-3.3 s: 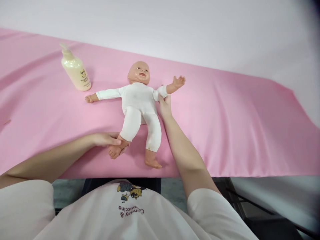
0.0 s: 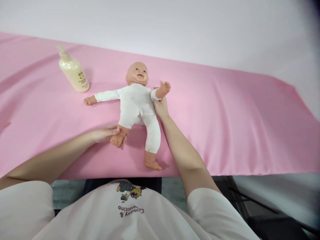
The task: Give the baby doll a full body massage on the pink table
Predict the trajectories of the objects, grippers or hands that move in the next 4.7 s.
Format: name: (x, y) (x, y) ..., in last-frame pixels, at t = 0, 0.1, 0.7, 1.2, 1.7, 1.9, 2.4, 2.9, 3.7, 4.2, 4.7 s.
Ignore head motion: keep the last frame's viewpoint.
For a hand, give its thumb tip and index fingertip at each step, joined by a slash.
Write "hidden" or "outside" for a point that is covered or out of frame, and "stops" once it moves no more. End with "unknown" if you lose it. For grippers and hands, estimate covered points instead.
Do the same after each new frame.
right hand: (150, 96)/(154, 89) (153, 95)/(157, 89) (158, 94)/(160, 91) (147, 99)/(143, 94) (149, 97)/(150, 91) (157, 96)/(160, 90) (159, 95)/(162, 89) (148, 100)/(143, 95) (159, 97)/(160, 91) (154, 97)/(156, 90) (150, 102)/(142, 94)

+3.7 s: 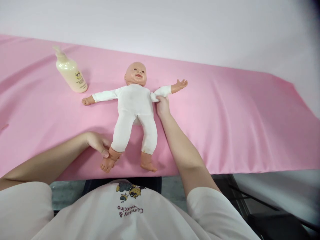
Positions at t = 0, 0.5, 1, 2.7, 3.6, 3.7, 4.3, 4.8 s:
left hand: (109, 158)/(113, 165) (110, 127)/(121, 136) (116, 118)/(124, 125) (115, 116)/(123, 123) (105, 160)/(113, 163) (107, 153)/(116, 160) (114, 122)/(124, 132) (107, 158)/(117, 160)
right hand: (157, 96)/(158, 90) (153, 96)/(154, 89) (148, 101)/(140, 94) (149, 102)/(140, 95) (159, 96)/(160, 91) (159, 96)/(160, 90) (145, 101)/(139, 97) (152, 95)/(154, 88)

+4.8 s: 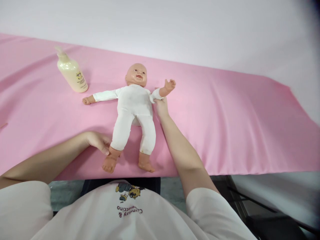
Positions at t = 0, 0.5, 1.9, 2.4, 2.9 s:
left hand: (107, 158)/(117, 160) (111, 153)/(119, 156) (106, 164)/(117, 165) (114, 147)/(125, 149) (115, 124)/(121, 126)
right hand: (153, 96)/(154, 89) (158, 97)/(159, 92) (159, 98)/(163, 92) unknown

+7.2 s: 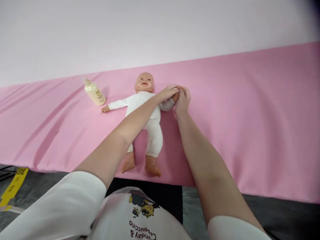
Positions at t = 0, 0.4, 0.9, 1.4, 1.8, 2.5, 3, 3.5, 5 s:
left hand: (178, 91)/(183, 92) (178, 85)/(182, 87) (174, 99)/(179, 90) (116, 112)/(120, 112) (116, 109)/(114, 105) (106, 102)/(110, 103) (106, 103)/(110, 102) (108, 103)/(109, 100) (107, 98)/(110, 100)
right hand: (180, 87)/(177, 90) (180, 86)/(175, 86) (189, 87)/(189, 90) (184, 98)/(202, 87) (147, 88)/(155, 72) (105, 108)/(111, 104) (107, 108)/(109, 105) unknown

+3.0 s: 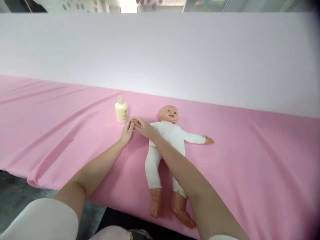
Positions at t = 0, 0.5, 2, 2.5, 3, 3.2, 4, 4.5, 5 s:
baby doll in white onesie: (167, 138) (167, 138) (168, 135) (170, 133) (177, 151) (179, 151) (178, 153) (178, 151) (180, 154)
left hand: (134, 122)/(135, 120) (136, 122)/(134, 118) (134, 116)/(134, 118) (131, 118)/(131, 121) (161, 150)/(158, 146) (178, 202)/(175, 184) (169, 211)/(178, 203) (173, 203)/(175, 181) (173, 199)/(170, 190)

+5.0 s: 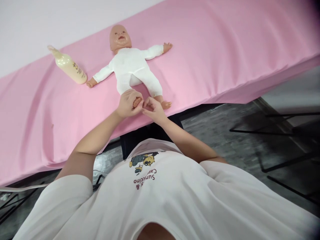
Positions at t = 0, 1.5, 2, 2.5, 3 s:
left hand: (143, 102)/(142, 101) (147, 106)/(148, 107) (149, 109)/(151, 106) (145, 103)/(145, 105) (145, 104)/(147, 106)
right hand: (137, 110)/(145, 108) (154, 111)/(163, 89) (153, 105)/(158, 93) (145, 104)/(151, 90) (146, 104)/(151, 93)

